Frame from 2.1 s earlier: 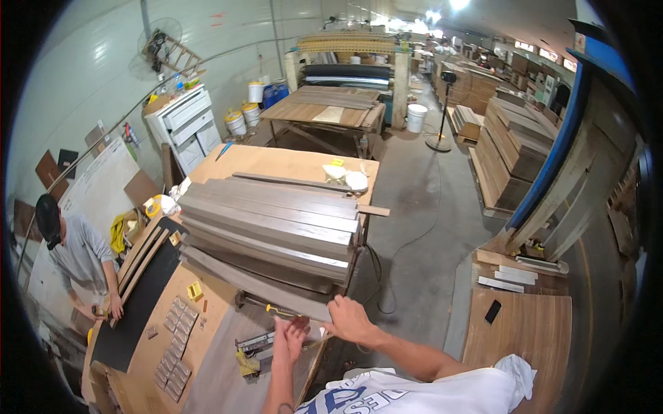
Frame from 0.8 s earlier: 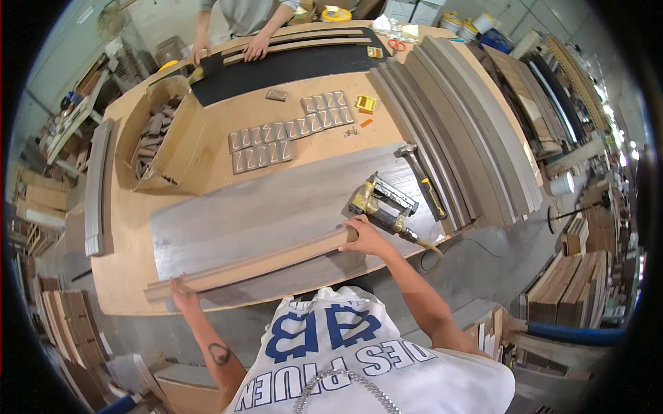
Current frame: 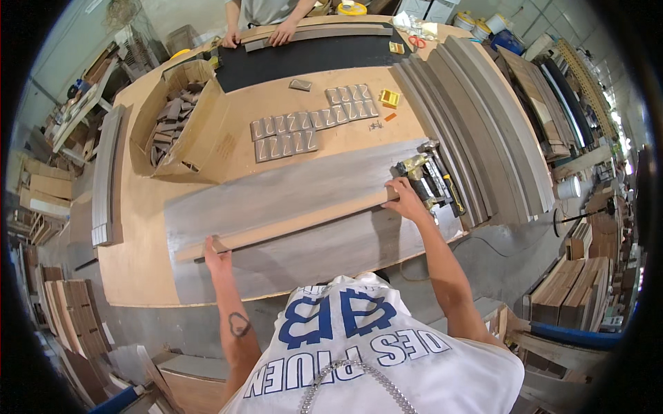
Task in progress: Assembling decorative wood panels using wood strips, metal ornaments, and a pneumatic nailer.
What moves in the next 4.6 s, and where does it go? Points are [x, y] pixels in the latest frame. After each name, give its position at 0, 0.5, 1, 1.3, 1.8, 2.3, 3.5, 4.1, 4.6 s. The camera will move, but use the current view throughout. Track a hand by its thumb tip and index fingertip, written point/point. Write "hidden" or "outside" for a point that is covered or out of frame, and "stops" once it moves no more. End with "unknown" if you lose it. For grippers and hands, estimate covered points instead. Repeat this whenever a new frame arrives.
long laminated wood strip: [288, 227] [288, 237] [283, 227] [284, 223] [283, 225] [294, 254] [283, 263] stops
long laminated wood strip: [288, 220] [281, 210] [281, 210] [281, 210] [280, 210] [291, 240] [283, 242] stops
small gray end piece with glue: [310, 141] [310, 141] [310, 141] [310, 141] [310, 141] [310, 141] [311, 142] [359, 177] [408, 235]
left hand: [207, 235]/[210, 235] [214, 251]/[223, 267] [185, 258]/[170, 253] [183, 252]/[170, 243] [170, 252]/[169, 246] [178, 275]/[174, 271] [187, 310]/[184, 310] [239, 260]/[230, 252] [330, 259]/[334, 241]
right hand: [383, 207]/[387, 185] [385, 219]/[392, 195] [389, 203]/[398, 178] [390, 200]/[401, 178] [384, 190]/[391, 177] [397, 221]/[403, 208] [319, 153]/[322, 151] [370, 186]/[371, 181] [413, 248]/[413, 244]

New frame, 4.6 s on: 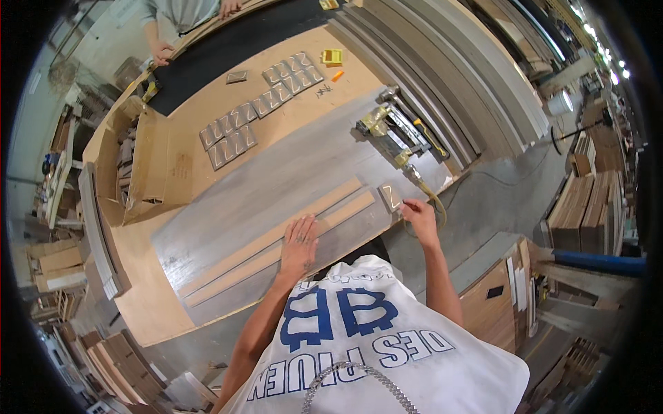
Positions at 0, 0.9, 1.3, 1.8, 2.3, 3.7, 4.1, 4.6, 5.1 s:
long laminated wood strip: [278, 255] [288, 254] [292, 251] [293, 249] [295, 247] [296, 247] stops
small gray end piece with glue: [390, 198] [376, 198] [384, 196] [388, 193] [388, 193] [378, 197] [379, 197] [388, 197] [391, 196]
left hand: [317, 242]/[315, 223] [349, 235]/[338, 215] [344, 233]/[337, 213] [350, 229]/[342, 209] [349, 229]/[341, 210] [348, 228]/[340, 209] [349, 228]/[339, 208] [365, 208]/[350, 192] [346, 196]/[350, 201]
right hand: [401, 208]/[402, 203] [389, 210]/[382, 193] [381, 211]/[372, 196] [380, 208]/[369, 196] [381, 208]/[369, 195] [376, 207]/[369, 198] [377, 208]/[367, 195] [378, 218]/[378, 191] [383, 212]/[380, 191]

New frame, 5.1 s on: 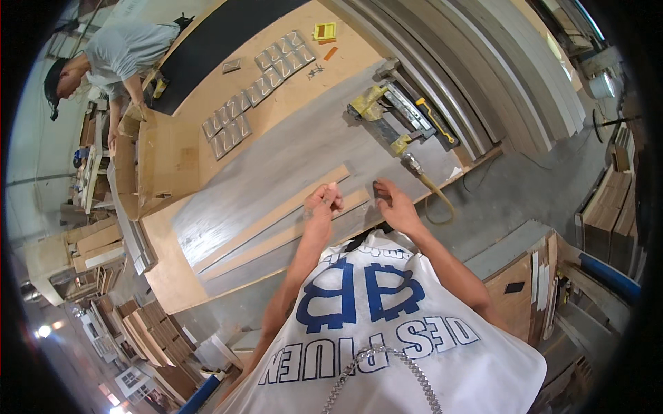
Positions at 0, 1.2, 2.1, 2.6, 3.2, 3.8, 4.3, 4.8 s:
yellow pneumatic nailer: [385, 116] [385, 116] [385, 116] [385, 113] [401, 200] [394, 201] [389, 197] [392, 191]
small gray end piece with glue: [379, 191] [370, 195] [371, 205] [372, 202] stops
left hand: [333, 188]/[340, 193] [360, 207]/[351, 180] [360, 206]/[350, 180] [366, 208]/[354, 181] stops
right hand: [381, 202]/[381, 179] [369, 203]/[367, 186] [380, 209]/[378, 196] [374, 129]/[389, 100] [396, 207]/[407, 206] [389, 209]/[404, 205] [384, 202]/[397, 198] [388, 196]/[400, 189]

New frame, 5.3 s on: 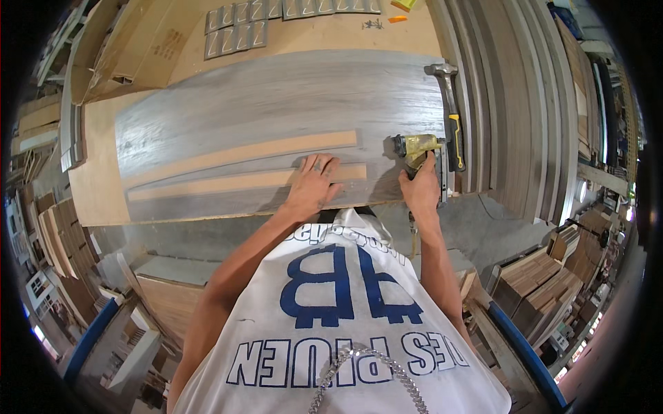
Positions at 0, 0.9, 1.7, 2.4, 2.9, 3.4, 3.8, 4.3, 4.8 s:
yellow pneumatic nailer: [423, 157] [365, 197] [367, 189] [417, 156] [422, 133] stops
left hand: [341, 186]/[337, 158] [331, 188]/[331, 165] [331, 191]/[334, 165] [327, 168]/[322, 143] [266, 50]/[257, 9] [264, 57]/[270, 11] [261, 56]/[268, 8] stops
right hand: [405, 171]/[434, 149] [364, 207]/[373, 201] [362, 199]/[372, 194] [407, 172]/[420, 163] [396, 177]/[418, 152] stops

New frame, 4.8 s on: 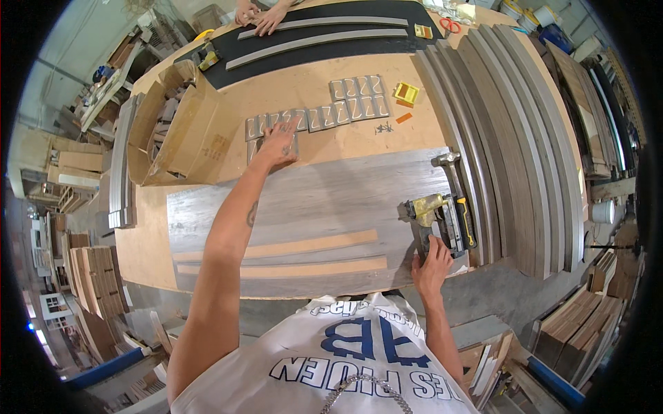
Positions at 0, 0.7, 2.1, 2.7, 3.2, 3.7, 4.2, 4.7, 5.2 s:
small gray end piece with glue: [291, 148] [293, 150] [341, 191] [345, 191] [373, 230] [377, 229] [378, 230] [375, 231] [372, 238]
left hand: [294, 161]/[297, 117] [297, 164]/[298, 118] [354, 189]/[313, 154] [347, 247]/[344, 226] [343, 250]/[338, 228] [348, 244]/[343, 224] [349, 245]/[346, 225] [349, 246]/[346, 225] [344, 251]/[342, 231]
right hand: [419, 259]/[432, 237] [419, 258]/[432, 236] [394, 245]/[410, 224] [354, 203]/[357, 185] [380, 239]/[376, 220] [378, 240]/[374, 222] [377, 242]/[374, 221] [376, 240]/[374, 221] [376, 248]/[372, 232]

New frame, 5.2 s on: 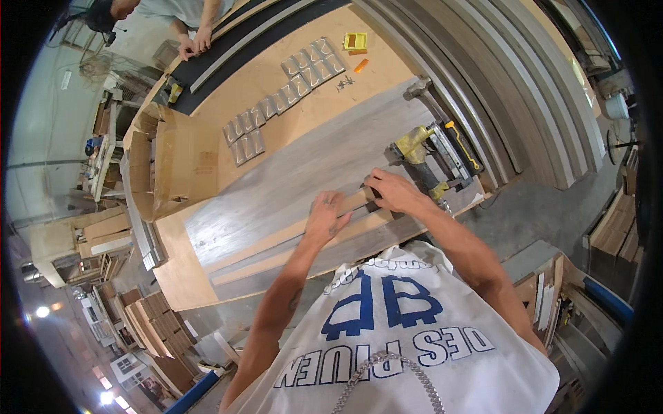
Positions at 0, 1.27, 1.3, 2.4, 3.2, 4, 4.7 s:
yellow pneumatic nailer: [427, 157] [427, 157] [427, 157] [427, 157] [427, 152] [393, 188] [401, 195]
left hand: [350, 214]/[343, 195] [364, 208]/[356, 177] [365, 208]/[357, 176] [367, 206]/[359, 179] [370, 206]/[361, 180] stops
right hand: [381, 201]/[371, 186] [373, 204]/[377, 177] [373, 204]/[377, 177] [374, 208]/[383, 181] [421, 164]/[439, 135] [389, 188]/[399, 185] [399, 198]/[414, 196]

